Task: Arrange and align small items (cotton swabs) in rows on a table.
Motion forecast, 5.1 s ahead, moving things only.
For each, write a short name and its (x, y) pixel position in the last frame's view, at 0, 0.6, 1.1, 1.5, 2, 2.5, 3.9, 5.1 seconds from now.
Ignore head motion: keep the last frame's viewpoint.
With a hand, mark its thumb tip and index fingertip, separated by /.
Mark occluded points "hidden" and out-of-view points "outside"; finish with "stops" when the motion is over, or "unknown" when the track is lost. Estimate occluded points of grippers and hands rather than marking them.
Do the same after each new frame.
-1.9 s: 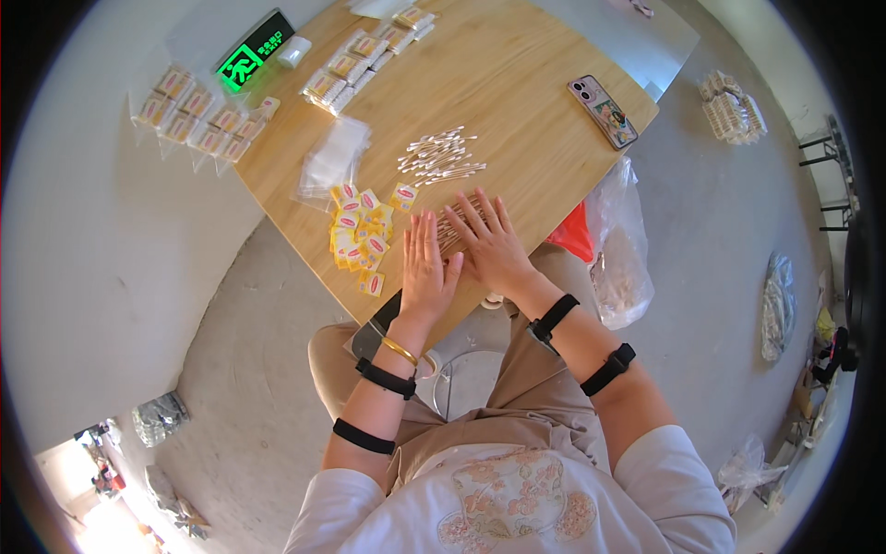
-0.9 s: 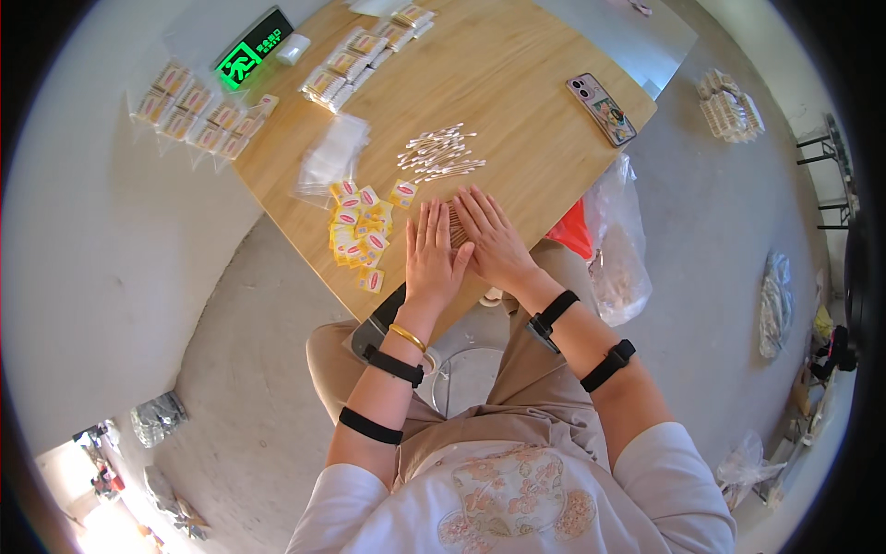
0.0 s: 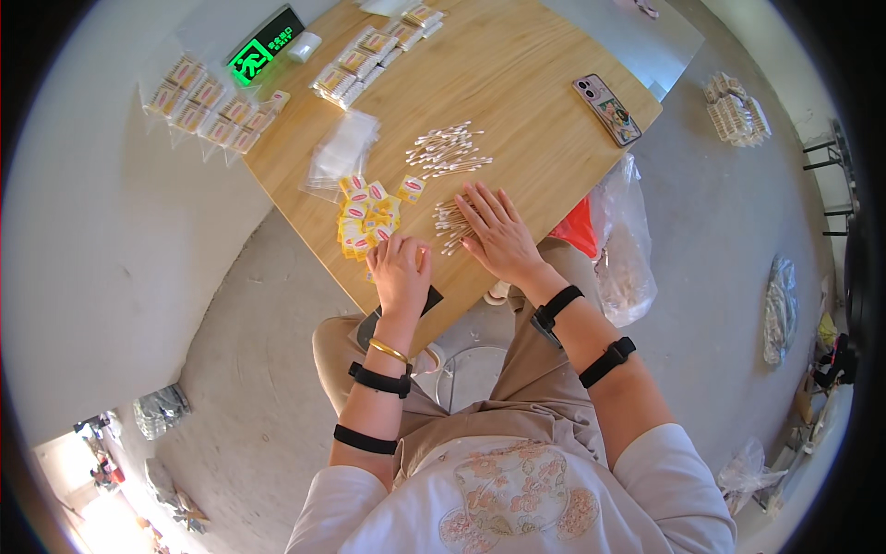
left hand: (426, 252)/(423, 248) (431, 249)/(428, 245) (431, 237)/(421, 220) (474, 233)/(444, 195) (469, 244)/(458, 199) (483, 244)/(447, 204) (478, 243)/(451, 195) (482, 257)/(453, 211)
right hand: (463, 240)/(460, 197) (461, 241)/(461, 197) (460, 243)/(462, 196) (479, 220)/(475, 183) (461, 208)/(446, 180) (503, 212)/(497, 191) (498, 216)/(495, 195) (496, 217)/(494, 195)

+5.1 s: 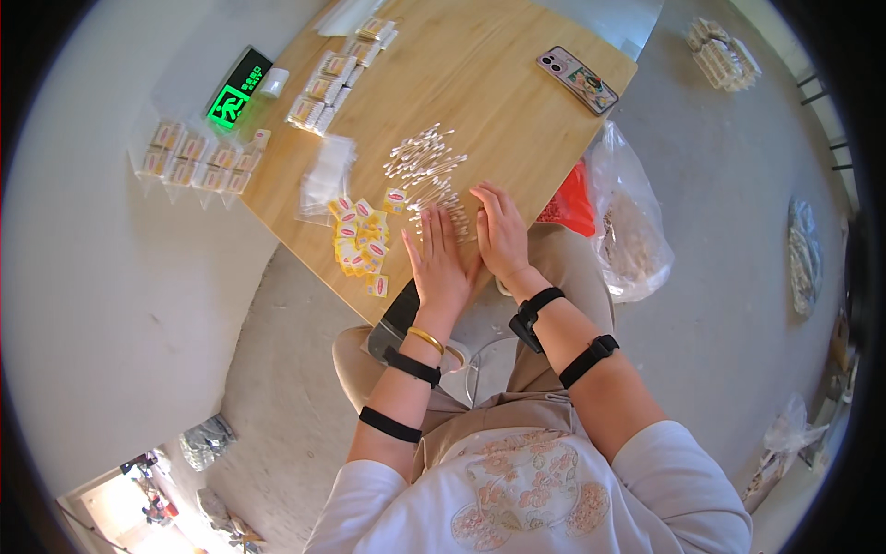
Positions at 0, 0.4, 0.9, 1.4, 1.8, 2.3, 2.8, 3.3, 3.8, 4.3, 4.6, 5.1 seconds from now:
left hand: (479, 253)/(442, 214) (475, 244)/(439, 208) (479, 258)/(443, 221) (477, 256)/(443, 220) (474, 250)/(443, 212) (477, 254)/(444, 219) (475, 253)/(444, 216) (475, 259)/(441, 223) (478, 261)/(443, 225) (477, 257)/(443, 219) (470, 245)/(437, 207) (458, 257)/(425, 219)

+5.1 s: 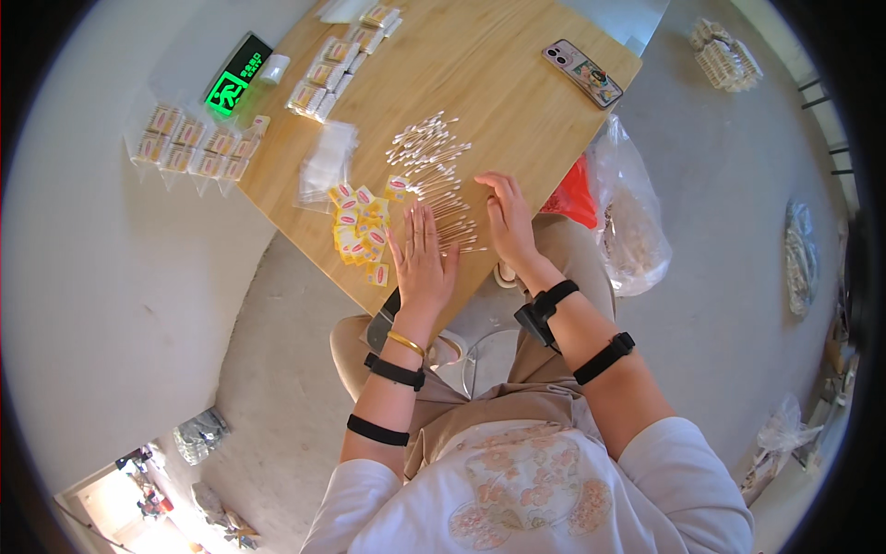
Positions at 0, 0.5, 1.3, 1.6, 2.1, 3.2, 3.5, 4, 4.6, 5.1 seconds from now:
left hand: (458, 246)/(425, 207) (465, 242)/(412, 195) (455, 216)/(416, 186) (459, 210)/(419, 177) (478, 208)/(435, 176) (474, 221)/(433, 188) (473, 215)/(432, 180) (472, 212)/(432, 178) unknown
right hand: (492, 200)/(480, 179) (496, 217)/(483, 191) (459, 213)/(450, 176) (487, 187)/(475, 161) (490, 187)/(483, 163) (465, 175)/(458, 170) (480, 173)/(473, 166) (462, 151)/(455, 146) (478, 146)/(473, 145) (476, 144)/(477, 143)

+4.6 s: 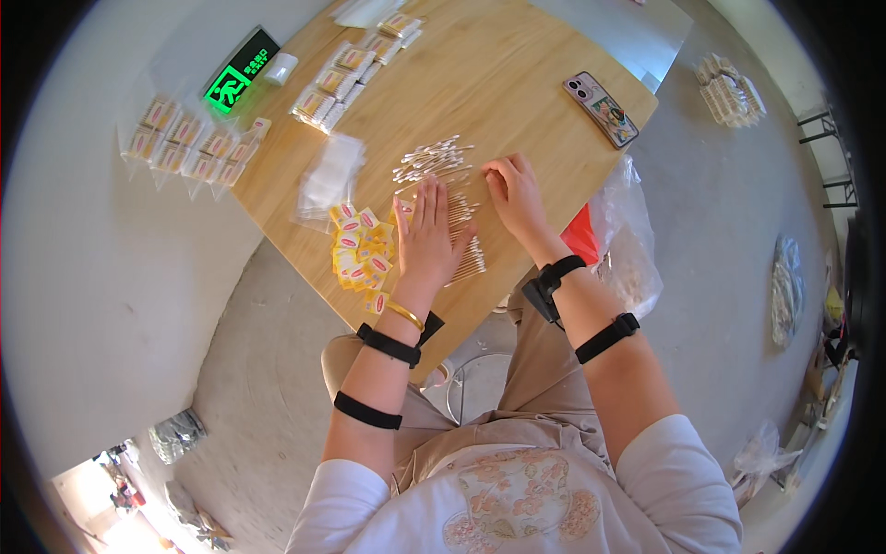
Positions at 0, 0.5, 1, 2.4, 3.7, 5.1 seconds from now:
right hand: (490, 175)/(485, 173) (489, 172)/(489, 171) (488, 173)/(489, 171) (488, 175)/(487, 172) (495, 166)/(491, 148) (487, 156)/(488, 134)

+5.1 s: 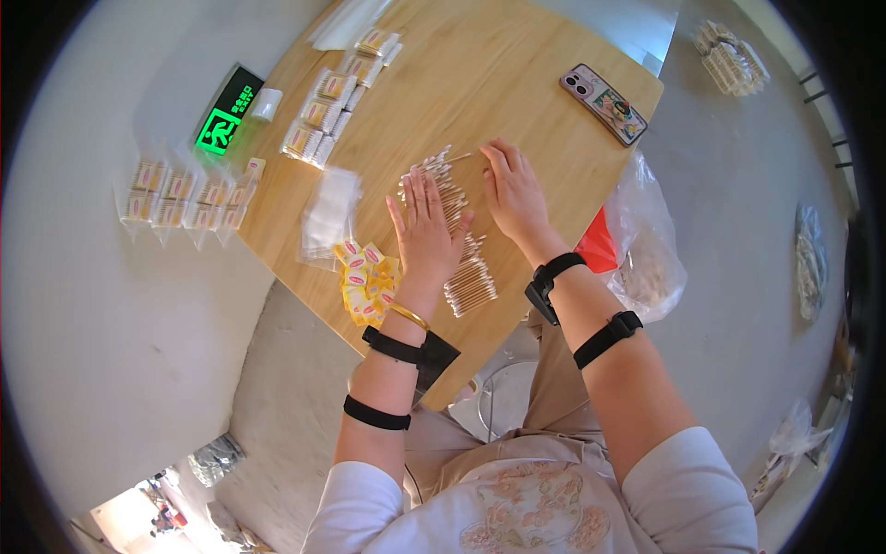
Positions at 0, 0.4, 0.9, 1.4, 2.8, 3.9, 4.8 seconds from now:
bunch of wooden cotton swabs: (438, 193) (441, 190) (441, 189) (437, 191) (426, 177) stops
left hand: (468, 214)/(426, 176) (457, 193)/(414, 155) (447, 194)/(408, 151) (430, 206)/(397, 160) (463, 192)/(411, 154) (463, 183)/(416, 143) (442, 171)/(402, 132)
right hand: (488, 173)/(486, 150) (486, 176)/(486, 153) (480, 172)/(474, 162) (435, 145)/(432, 143) (477, 143)/(477, 123) stops

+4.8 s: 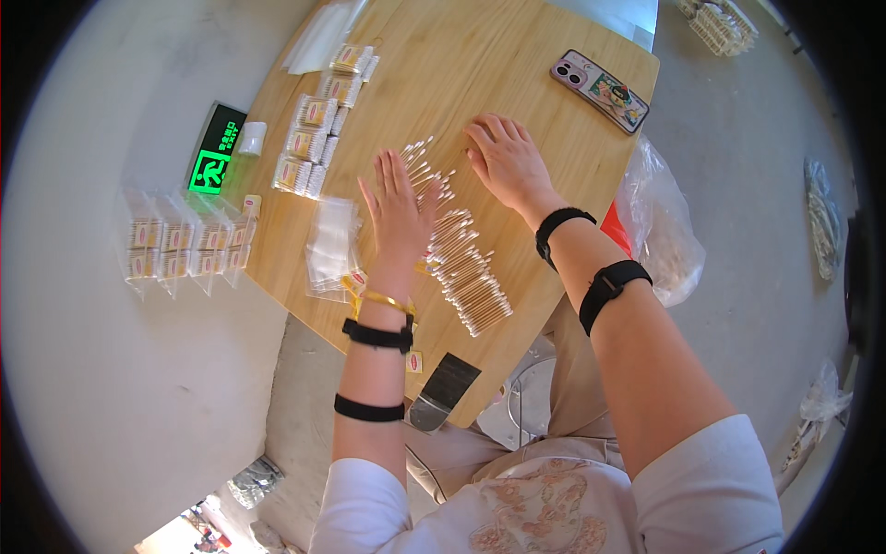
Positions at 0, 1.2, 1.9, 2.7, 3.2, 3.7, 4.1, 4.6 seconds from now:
left hand: (438, 185)/(391, 151) (475, 223)/(424, 183) (487, 253)/(432, 202) (372, 194)/(353, 179) (399, 178)/(373, 159) (393, 208)/(361, 183) (425, 208)/(378, 179) (457, 196)/(402, 164)
right hand: (471, 151)/(470, 129) (473, 151)/(471, 130) (474, 151)/(470, 130) (433, 146)/(424, 128) (404, 180)/(391, 159) (440, 198)/(423, 169) (453, 172)/(439, 144) (474, 170)/(472, 136)

